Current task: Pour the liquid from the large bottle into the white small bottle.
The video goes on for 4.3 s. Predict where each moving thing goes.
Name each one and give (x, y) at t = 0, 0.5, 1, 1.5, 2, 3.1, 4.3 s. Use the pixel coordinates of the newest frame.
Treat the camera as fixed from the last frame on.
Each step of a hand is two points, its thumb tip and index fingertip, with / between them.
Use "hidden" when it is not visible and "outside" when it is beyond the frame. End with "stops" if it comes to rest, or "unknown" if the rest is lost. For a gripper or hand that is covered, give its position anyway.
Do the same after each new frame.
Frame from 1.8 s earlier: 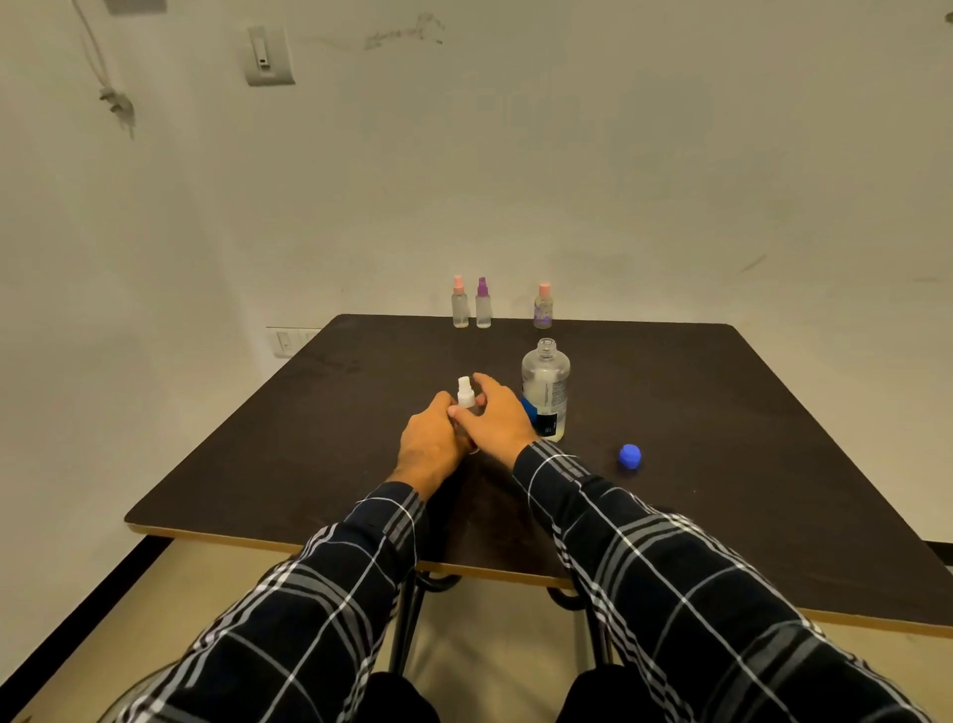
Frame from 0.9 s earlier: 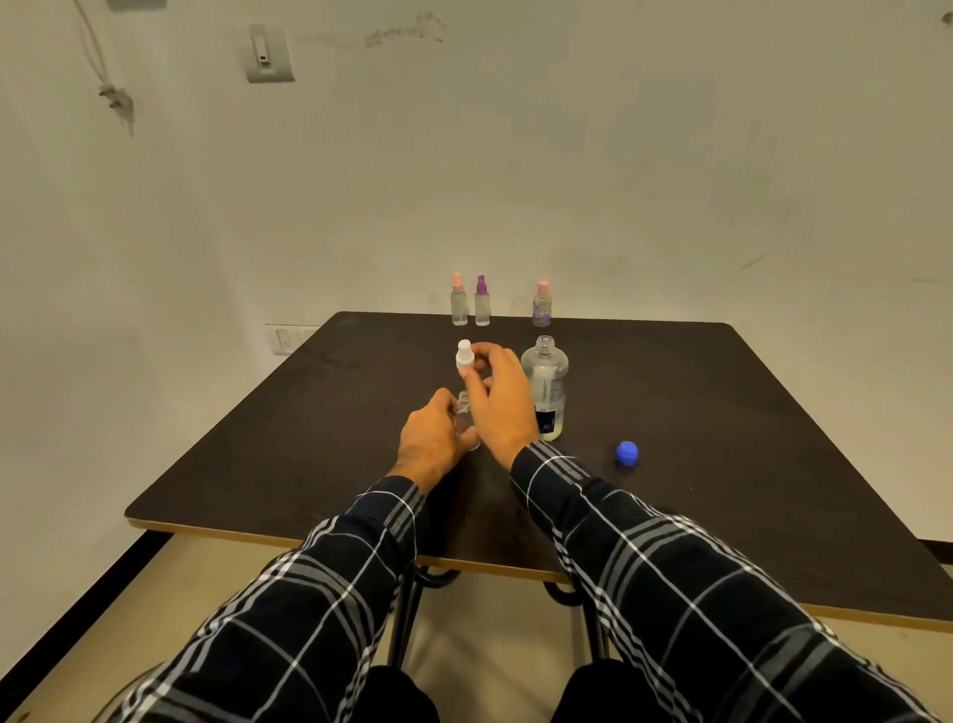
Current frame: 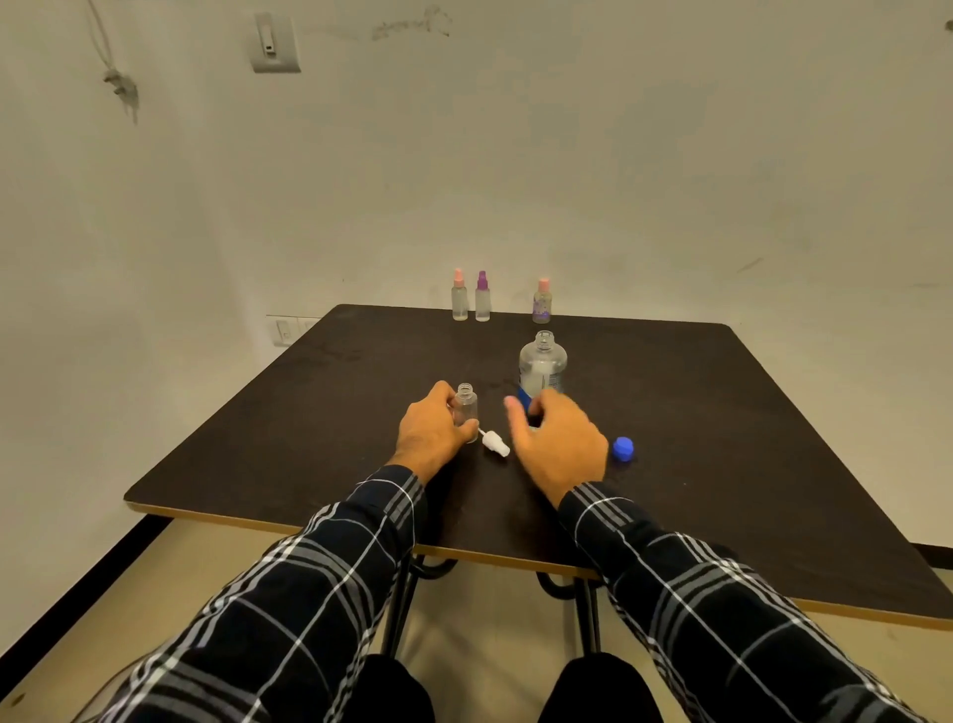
large clear bottle with blue label: (542, 379) (540, 382) (520, 383) (512, 384) (511, 380) (511, 374) (511, 372)
right hand: (509, 398)/(532, 415) (509, 406)/(560, 374) (510, 413)/(530, 365) (522, 411)/(518, 363) (526, 395)/(519, 352) (526, 391)/(516, 342) (525, 388)/(514, 340)

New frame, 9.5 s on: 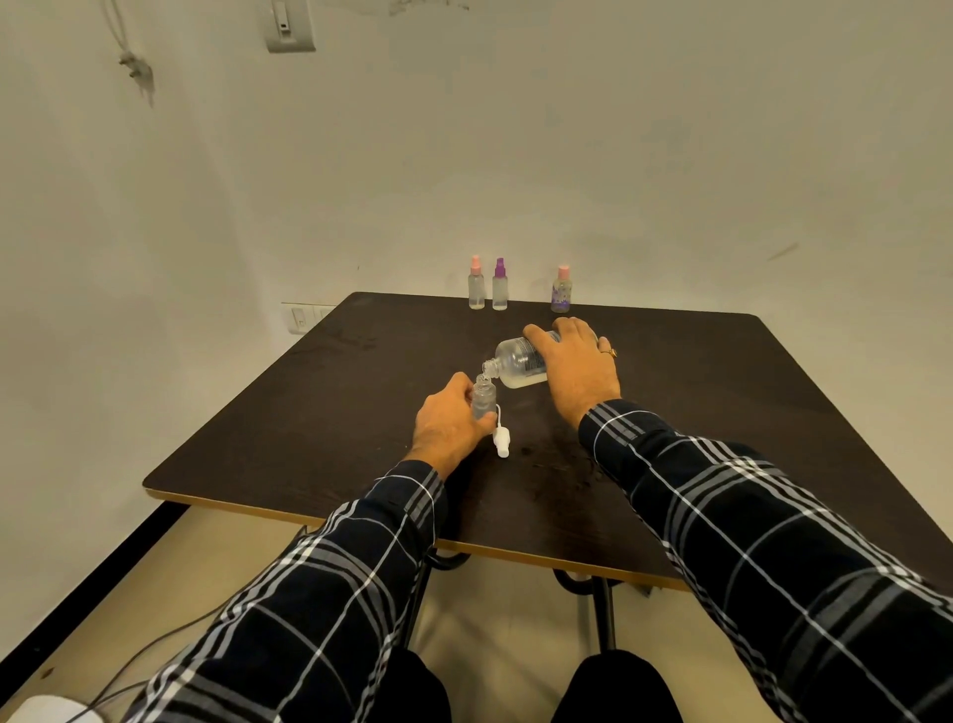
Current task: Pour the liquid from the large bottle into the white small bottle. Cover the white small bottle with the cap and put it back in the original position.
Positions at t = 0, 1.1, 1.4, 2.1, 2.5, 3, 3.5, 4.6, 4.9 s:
white spray cap with tube: (502, 440) (502, 440) (502, 440) (502, 440) (502, 440) (508, 428) (542, 376) (515, 369) (486, 375)
large clear bottle with blue label: (532, 359) (530, 359) (531, 360) (545, 372) (554, 373) stops
right hand: (545, 375)/(532, 327) (544, 376)/(530, 327) (545, 380)/(531, 329) (526, 396)/(557, 355) (537, 375)/(579, 350) (511, 434)/(521, 425) (553, 415)/(558, 371) (541, 390)/(524, 352) (494, 374)/(484, 365)

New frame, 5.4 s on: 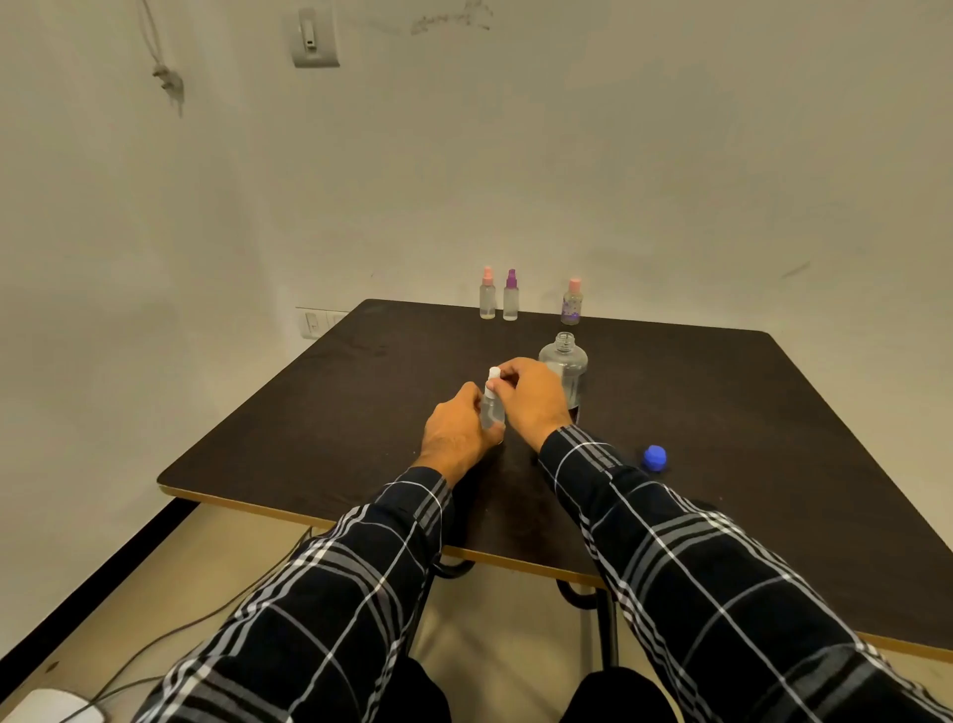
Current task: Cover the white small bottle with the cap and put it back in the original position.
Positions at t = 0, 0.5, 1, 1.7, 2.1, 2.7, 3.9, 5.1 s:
right hand: (494, 378)/(497, 373) (495, 394)/(495, 373) (487, 387)/(503, 366) (483, 389)/(499, 393) (491, 388)/(497, 368) (492, 387)/(495, 372) (489, 381)/(497, 375) (538, 407)/(605, 376)

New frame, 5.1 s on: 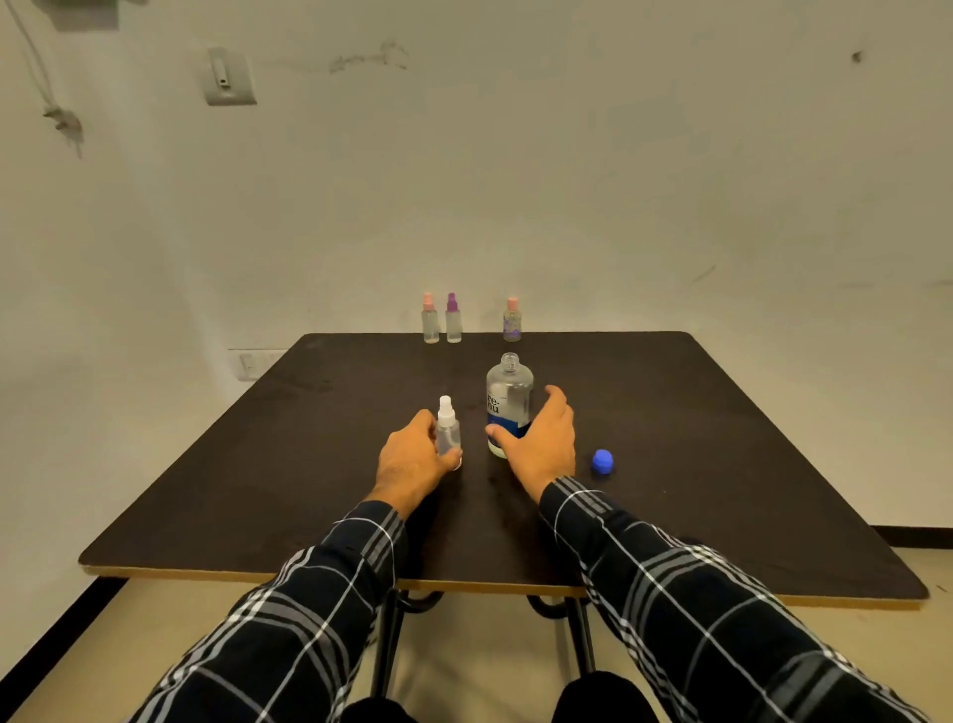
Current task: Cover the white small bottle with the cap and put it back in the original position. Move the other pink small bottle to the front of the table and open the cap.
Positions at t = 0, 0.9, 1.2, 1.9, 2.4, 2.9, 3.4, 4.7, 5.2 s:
small clear spray bottle: (448, 440) (479, 354) (482, 342) (487, 325) stops
white spray cap with tube: (445, 408) (479, 327) (481, 317) (487, 302) stops
large clear bottle with blue label: (509, 405) (526, 369) (527, 359) (527, 350) (527, 349) (527, 350) (527, 351) (527, 399) (528, 397)
small clear bottle with purple label: (512, 325) (512, 325) (512, 325) (512, 325) (512, 325) (514, 323) (516, 322) (466, 416) (465, 429)
pink screw cap: (512, 303) (512, 303) (512, 303) (512, 303) (512, 303) (515, 303) (517, 303) (459, 386) (463, 397)
left hand: (460, 452)/(439, 438) (487, 364)/(472, 351) (490, 349)/(474, 339) (492, 331)/(478, 324) (491, 321)/(476, 313) (520, 320)/(518, 292) (512, 304)/(514, 296) (467, 407)/(467, 378) (469, 423)/(458, 401)
right hand: (491, 426)/(551, 388) (508, 392)/(544, 369) (510, 386)/(545, 363) (511, 374)/(548, 351) (509, 376)/(541, 360) (511, 376)/(542, 360) (511, 378)/(544, 360) (511, 441)/(540, 415) (503, 414)/(525, 398)

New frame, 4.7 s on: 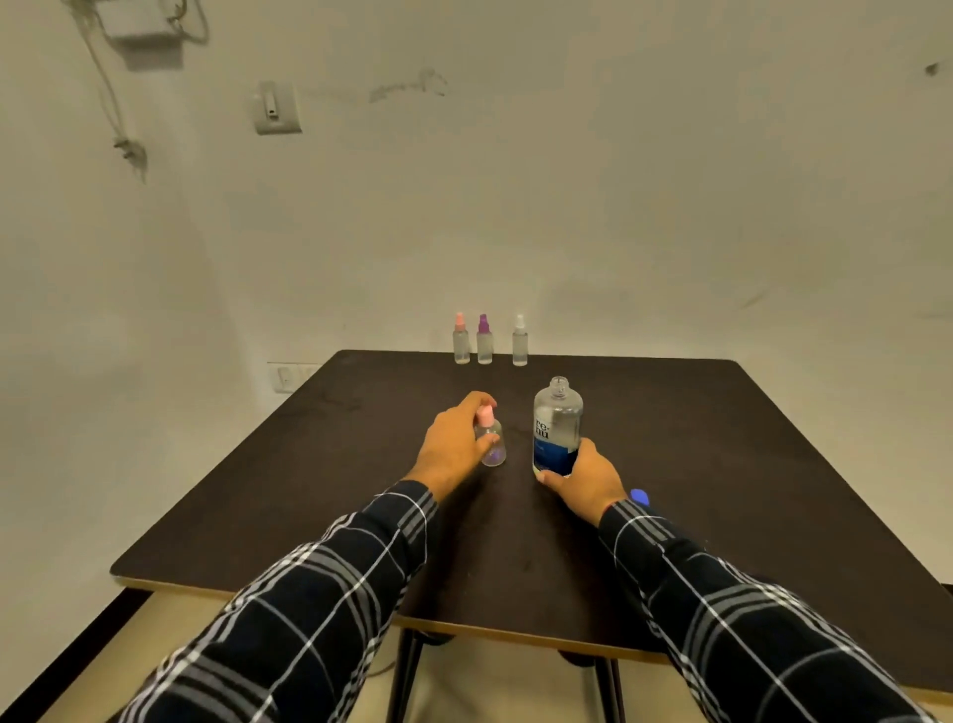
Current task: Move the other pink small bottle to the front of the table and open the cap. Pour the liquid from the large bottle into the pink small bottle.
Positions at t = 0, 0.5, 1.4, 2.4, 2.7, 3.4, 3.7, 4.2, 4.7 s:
small clear bottle with purple label: (491, 446) (491, 458) (487, 469) (485, 469) (488, 467) (489, 463) (488, 462) (487, 460) (482, 456)
pink screw cap: (485, 414) (489, 425) (487, 432) (486, 431) (487, 430) (495, 414) (516, 475) (521, 496) (521, 496)
left hand: (493, 437)/(494, 406) (495, 453)/(485, 429) (491, 463)/(488, 443) (490, 464)/(487, 446) (493, 462)/(487, 443) (493, 464)/(487, 444) (495, 465)/(488, 444) (492, 461)/(484, 441) (480, 450)/(476, 437)
right hand: (538, 475)/(570, 448) (530, 448)/(554, 432) (485, 438)/(496, 428) (482, 433)/(500, 428) (494, 439)/(490, 424) (499, 415)/(497, 405) (513, 472)/(524, 468) (522, 476)/(550, 498) (544, 449)/(586, 411)

